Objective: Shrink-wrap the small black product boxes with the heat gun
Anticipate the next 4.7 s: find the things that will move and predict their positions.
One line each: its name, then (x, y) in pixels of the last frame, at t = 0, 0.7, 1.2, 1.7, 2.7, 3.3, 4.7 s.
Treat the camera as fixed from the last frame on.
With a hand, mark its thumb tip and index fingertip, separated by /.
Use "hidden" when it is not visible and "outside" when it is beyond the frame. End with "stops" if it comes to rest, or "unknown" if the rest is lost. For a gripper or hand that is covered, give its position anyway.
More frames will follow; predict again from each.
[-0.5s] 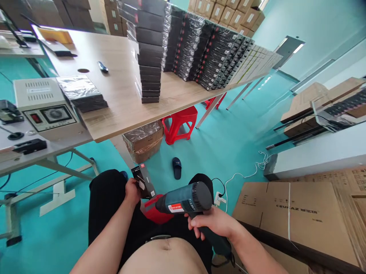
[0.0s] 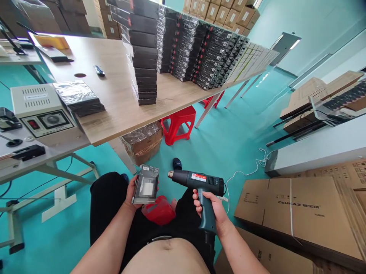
dark teal heat gun: (201, 183) (187, 172) (179, 176) (184, 174) (184, 192) (189, 181) (198, 183)
left hand: (139, 176)/(153, 174) (146, 178)/(157, 180) (144, 178)/(153, 178) (143, 177)/(150, 179) (141, 176)/(149, 175) (137, 175)/(143, 178) (141, 182)/(143, 177)
right hand: (202, 193)/(195, 191) (189, 183)/(182, 182) (178, 195)/(174, 194) (184, 187)/(179, 186) (192, 206)/(186, 204) (185, 198)/(180, 195) (197, 194)/(191, 193)

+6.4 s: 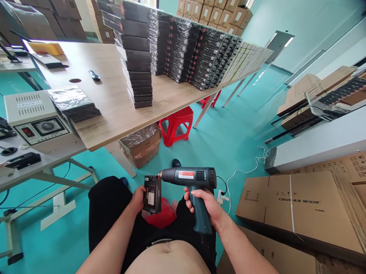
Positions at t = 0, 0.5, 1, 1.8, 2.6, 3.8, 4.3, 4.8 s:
dark teal heat gun: (193, 179) (193, 201) (195, 201) (202, 186) (192, 205) (204, 185) (185, 190) (196, 182)
small black product box: (152, 193) (148, 187) (151, 186) (157, 186) (142, 192) (158, 185) (151, 189) (159, 186)
right hand: (193, 192)/(186, 190) (196, 220)/(190, 217) (196, 217)/(188, 214) (203, 202)/(196, 200) (199, 226)/(190, 223) (205, 198)/(199, 197) (187, 207)/(181, 205) (191, 198)/(187, 197)

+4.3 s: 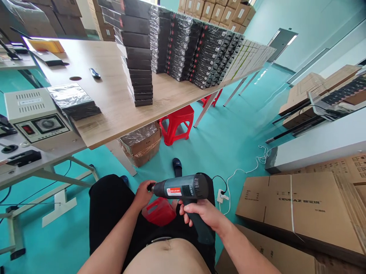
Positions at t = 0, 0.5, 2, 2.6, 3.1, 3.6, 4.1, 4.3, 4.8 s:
dark teal heat gun: (185, 189) (196, 181) (198, 198) (197, 182) (179, 189) (180, 189) (204, 189) (203, 176) (185, 180)
small black product box: (151, 187) (159, 185) (149, 186) (150, 179) (147, 178) (146, 175) (145, 177) (154, 183) (155, 186)
left hand: (152, 191)/(157, 183) (151, 189)/(154, 183) (142, 185)/(145, 181) (146, 182)/(146, 181) (143, 182)/(143, 181) (141, 180)/(140, 180) (139, 179)/(143, 174) (143, 177)/(152, 176) (143, 177)/(156, 178)
right hand: (187, 206)/(181, 203) (191, 197)/(187, 195) (199, 217)/(193, 214) (197, 192)/(191, 191) (179, 206)/(173, 204) (178, 208)/(173, 207) (209, 206)/(200, 204) (203, 188)/(197, 186) (187, 196)/(183, 194)

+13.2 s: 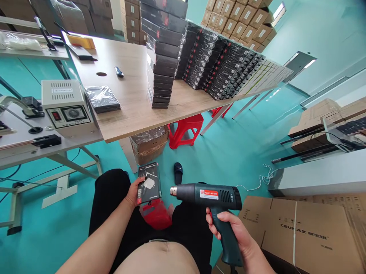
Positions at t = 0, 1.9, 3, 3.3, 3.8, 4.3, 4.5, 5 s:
dark teal heat gun: (214, 197) (186, 184) (186, 195) (195, 197) (203, 185) (195, 181) (183, 193) (184, 192)
small black product box: hidden (148, 190) (148, 179) (149, 181) (153, 189) (153, 191) (153, 189) (153, 188)
right hand: (217, 215)/(207, 211) (187, 200)/(182, 198) (184, 214)/(178, 209) (193, 214)/(187, 209) (202, 196)/(196, 193) (194, 192)/(187, 189) (185, 211)/(179, 208) (188, 210)/(184, 209)

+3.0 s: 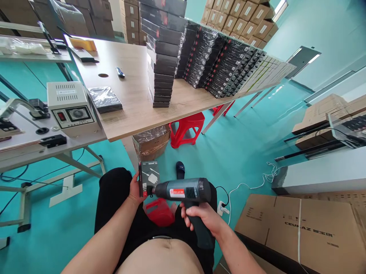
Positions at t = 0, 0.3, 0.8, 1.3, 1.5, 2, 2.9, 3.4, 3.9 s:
dark teal heat gun: (188, 192) (196, 193) (204, 182) (196, 178) (184, 190) (185, 189) (190, 179) (183, 181) (198, 167)
small black product box: (149, 177) (150, 179) (155, 187) (155, 189) (155, 186) stops
left hand: (140, 171)/(150, 171) (141, 172)/(152, 171) (150, 175)/(159, 180) stops
right hand: (185, 210)/(180, 206) (195, 210)/(188, 205) (203, 192)/(197, 190) (195, 188)/(188, 186) (186, 207)/(180, 204) (189, 205)/(186, 205) (190, 197)/(185, 194) (184, 201)/(179, 198) (193, 179)/(189, 177)

